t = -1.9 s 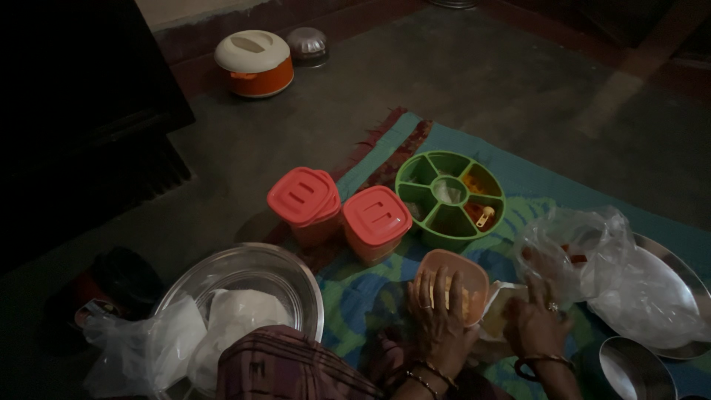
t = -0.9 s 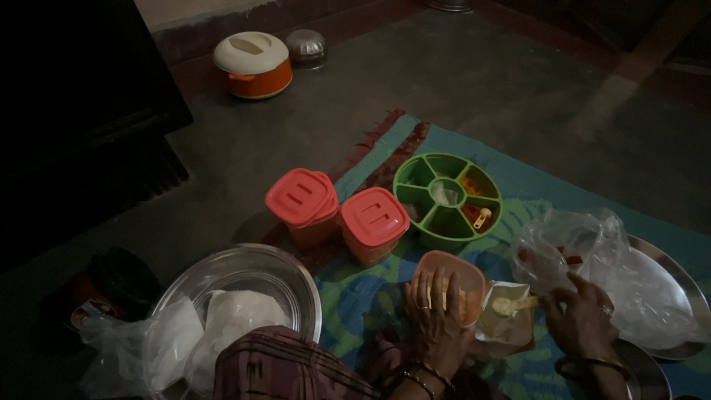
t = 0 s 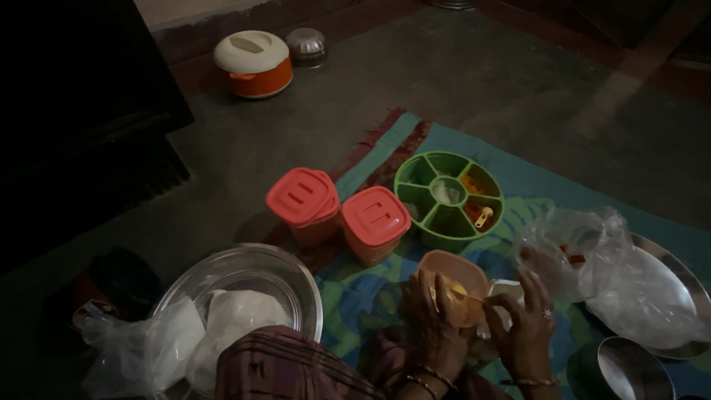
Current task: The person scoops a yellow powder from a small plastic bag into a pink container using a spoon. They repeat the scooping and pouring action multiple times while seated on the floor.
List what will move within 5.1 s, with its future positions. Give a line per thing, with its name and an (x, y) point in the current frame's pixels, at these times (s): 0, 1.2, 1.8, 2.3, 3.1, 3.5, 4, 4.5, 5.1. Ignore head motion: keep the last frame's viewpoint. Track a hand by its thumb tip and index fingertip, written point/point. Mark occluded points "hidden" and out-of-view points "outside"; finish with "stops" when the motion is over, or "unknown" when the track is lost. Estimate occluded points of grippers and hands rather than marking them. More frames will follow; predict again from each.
small yellow plastic spoon: (468, 296) (475, 297) (489, 289) (520, 314) hidden hidden (512, 313) (526, 298) (461, 291)
left hand: (477, 321)/(437, 274) (427, 292)/(411, 273) stops
right hand: (486, 309)/(493, 303) (491, 313)/(497, 312) (510, 309)/(521, 304) (539, 316)/(552, 315) (494, 333)/(493, 326) (507, 324)/(507, 319) (536, 304)/(536, 296) (552, 291)/(573, 276) (481, 296)/(492, 293)

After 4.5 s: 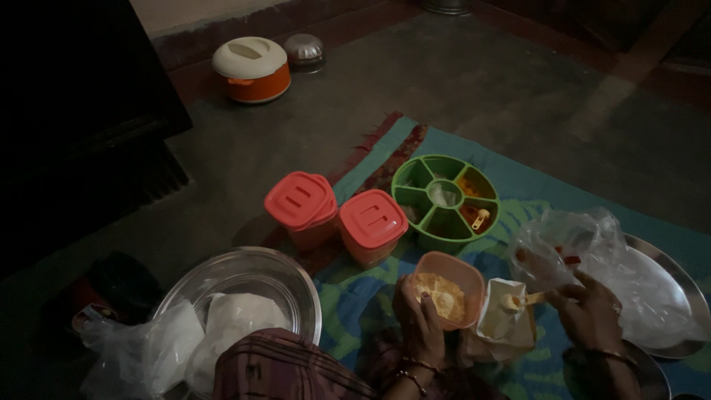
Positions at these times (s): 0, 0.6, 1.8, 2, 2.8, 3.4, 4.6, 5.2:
small yellow plastic spoon: (524, 300) (459, 293) (487, 297) (521, 293) hidden hidden (509, 328) (499, 287)
right hand: (550, 293)/(571, 278) (480, 298)/(490, 294) (512, 318)/(520, 310) (547, 312)/(548, 310) (499, 336)/(501, 329) (493, 338)/(495, 330) (531, 321)/(540, 320) (526, 283)/(547, 268)

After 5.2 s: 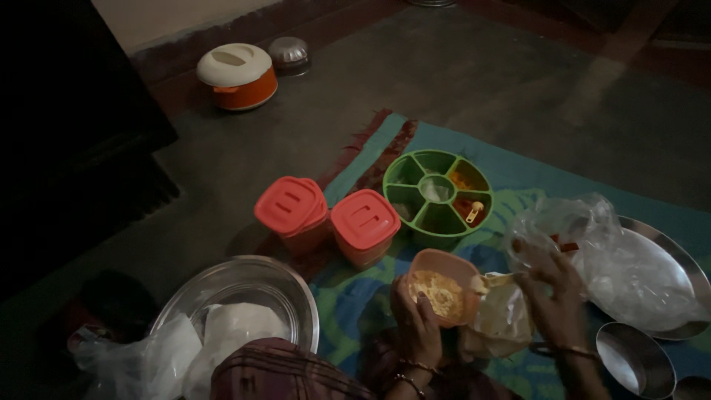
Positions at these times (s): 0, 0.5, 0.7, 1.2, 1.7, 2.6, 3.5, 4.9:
small yellow plastic spoon: (492, 281) (466, 290) (465, 291) (465, 290) (521, 288) hidden hidden (533, 318)
right hand: (519, 275)/(540, 258) (487, 308)/(494, 302) (488, 312)/(495, 306) (488, 311)/(496, 306) (549, 305)/(557, 304) (495, 330)/(492, 324) (507, 320)/(510, 311) (563, 306)/(562, 311)

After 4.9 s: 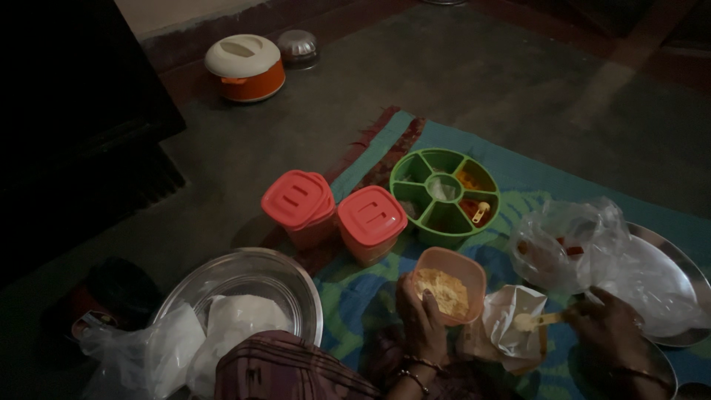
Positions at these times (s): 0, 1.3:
small yellow plastic spoon: (538, 320) (469, 298)
right hand: (569, 309)/(567, 315) (483, 314)/(487, 311)

